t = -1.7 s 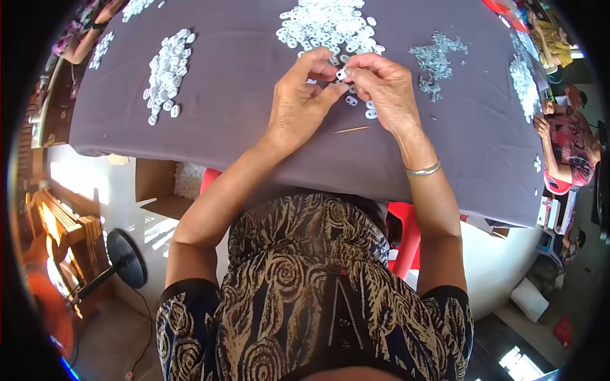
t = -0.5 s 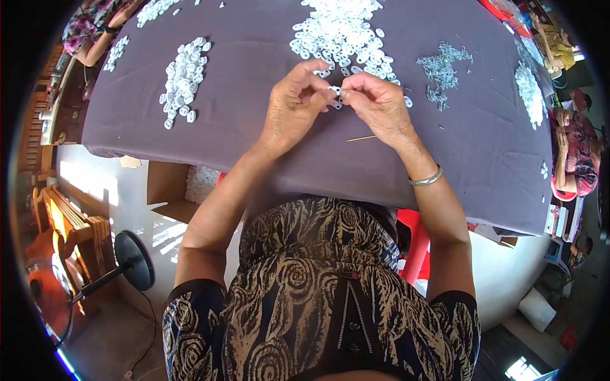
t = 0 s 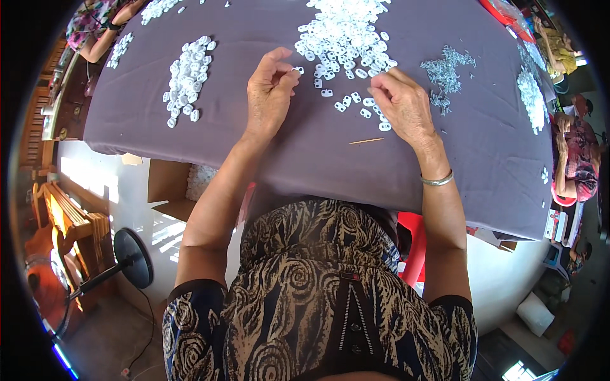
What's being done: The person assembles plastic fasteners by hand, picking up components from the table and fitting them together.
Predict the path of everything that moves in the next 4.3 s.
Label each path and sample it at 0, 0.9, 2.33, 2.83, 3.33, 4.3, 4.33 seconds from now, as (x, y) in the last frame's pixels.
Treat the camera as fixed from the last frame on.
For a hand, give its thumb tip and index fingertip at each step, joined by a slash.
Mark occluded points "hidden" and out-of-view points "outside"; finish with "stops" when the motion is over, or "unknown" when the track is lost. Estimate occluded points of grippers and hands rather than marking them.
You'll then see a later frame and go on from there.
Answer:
left hand: (297, 73)/(294, 55) (301, 75)/(293, 57) (298, 75)/(289, 56) (287, 67)/(274, 52) (286, 67)/(273, 51) (303, 76)/(293, 56) (302, 76)/(293, 56)
right hand: (378, 88)/(379, 86) (349, 79)/(346, 73) (333, 79)/(339, 76) (332, 66)/(331, 63) (322, 93)/(326, 89) (353, 75)/(355, 74) (355, 74)/(356, 73)

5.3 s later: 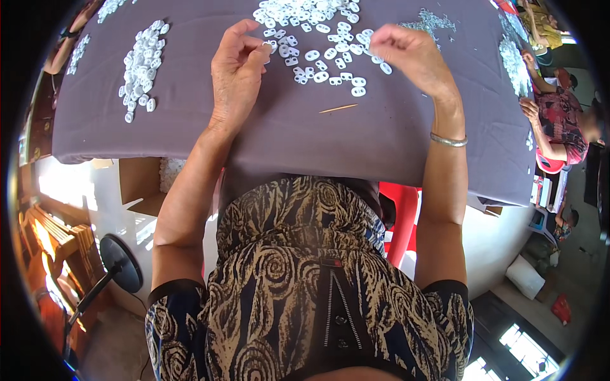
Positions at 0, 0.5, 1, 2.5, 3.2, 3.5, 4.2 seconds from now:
small white plastic fastener insert: (271, 45) (274, 47) (273, 49) (282, 53) (273, 49) stops
right hand: (375, 45)/(377, 45) (338, 75)/(341, 64) (370, 45)/(371, 44) (353, 30)/(352, 31) (374, 41)/(374, 41) (387, 38)/(388, 36) (400, 36)/(398, 32)

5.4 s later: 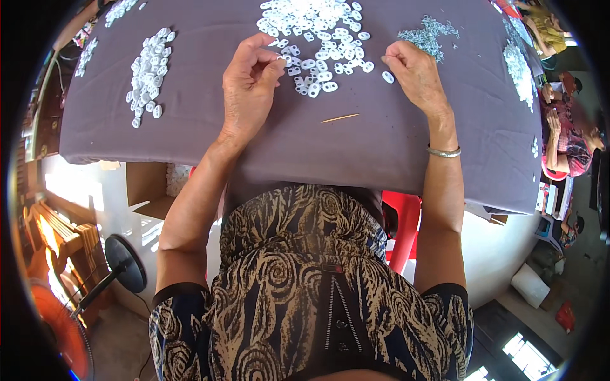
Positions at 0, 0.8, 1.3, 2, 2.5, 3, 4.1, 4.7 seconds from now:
small white plastic fastener insert: (283, 59) (305, 72) (308, 72) (303, 71) (309, 75) (301, 75) stops
tiny metal spring: (383, 58) (324, 61) (307, 63) hidden hidden hidden hidden hidden
left hand: (283, 63)/(276, 41) (304, 74)/(299, 52) (303, 76)/(300, 53) (302, 76)/(295, 55) stops
right hand: (388, 57)/(394, 57) (328, 56)/(324, 58) (311, 60)/(312, 62) (306, 64)/(313, 64) (350, 27)/(342, 34) (427, 52)/(425, 52) (387, 77)/(391, 73) (387, 76)/(391, 71)

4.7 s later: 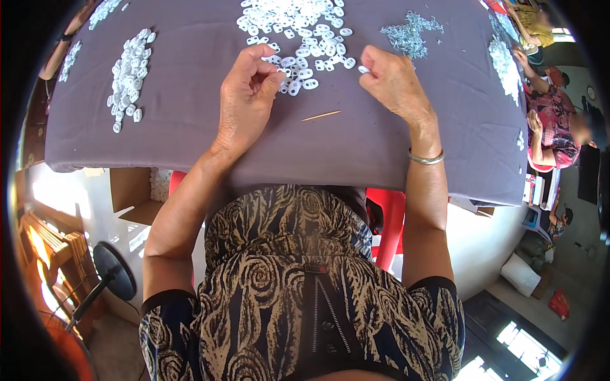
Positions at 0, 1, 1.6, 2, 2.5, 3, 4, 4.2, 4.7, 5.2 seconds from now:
white oval plastic fastener shell: (364, 70) (346, 79) (282, 54) (285, 58) (281, 69) (283, 67) (290, 84) (270, 81) (223, 76) (184, 75)
left hand: (280, 75)/(275, 55) (282, 74)/(278, 58) (285, 75)/(277, 52) (283, 77)/(277, 52) (283, 77)/(277, 53) (285, 74)/(280, 55) (287, 79)/(287, 54) (287, 77)/(292, 53) (206, 58)/(210, 49) (260, 67)/(263, 58)
right hand: (369, 72)/(373, 67) (348, 80)/(348, 74) (293, 49)/(290, 48) (294, 53)/(290, 51) (292, 63)/(287, 62) (295, 81)/(287, 61) (287, 94)/(300, 77) (283, 96)/(303, 83) (325, 50)/(329, 47) (314, 87)/(319, 79)

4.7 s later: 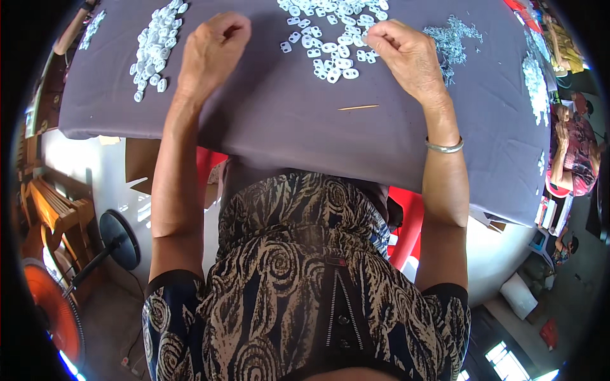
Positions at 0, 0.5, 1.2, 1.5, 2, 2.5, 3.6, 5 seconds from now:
white oval plastic fastener shell: (261, 52) (218, 48) stops
small white plastic fastener insert: hidden hidden (334, 60) (331, 58) (332, 54) (328, 61) (319, 49) (330, 56)
left hand: (242, 33)/(246, 25) (300, 48)/(304, 40) (301, 51)/(306, 43) (302, 52)/(308, 46) (310, 57)/(315, 43) (327, 68)/(327, 28) (315, 54)/(314, 28) (324, 58)/(320, 33)
right hand: (368, 40)/(372, 38) (352, 76)/(358, 69) (353, 64)/(353, 57) (346, 60)/(347, 56) (342, 56)/(345, 56) (338, 52)/(339, 51) (328, 51)/(323, 50) (353, 37)/(348, 35)

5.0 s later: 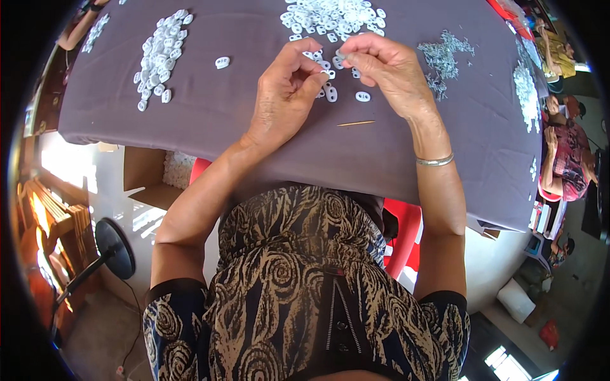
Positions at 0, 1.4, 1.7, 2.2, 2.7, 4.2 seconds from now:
small white plastic fastener insert: (329, 74) (327, 74) (331, 80) (315, 64) (316, 64) (339, 92)
white oval plastic fastener shell: (332, 94) (332, 94) (332, 94) (332, 94) (332, 90) (340, 77)
left hand: (323, 76)/(320, 52) (327, 82)/(321, 55) (324, 79)/(317, 53) (308, 66)/(302, 42) (310, 68)/(303, 43) (333, 92)/(334, 63)
right hand: (351, 56)/(346, 54) (332, 74)/(335, 76) (346, 58)/(345, 62) (334, 101)/(333, 83) (343, 92)/(335, 83) (344, 70)/(339, 67)

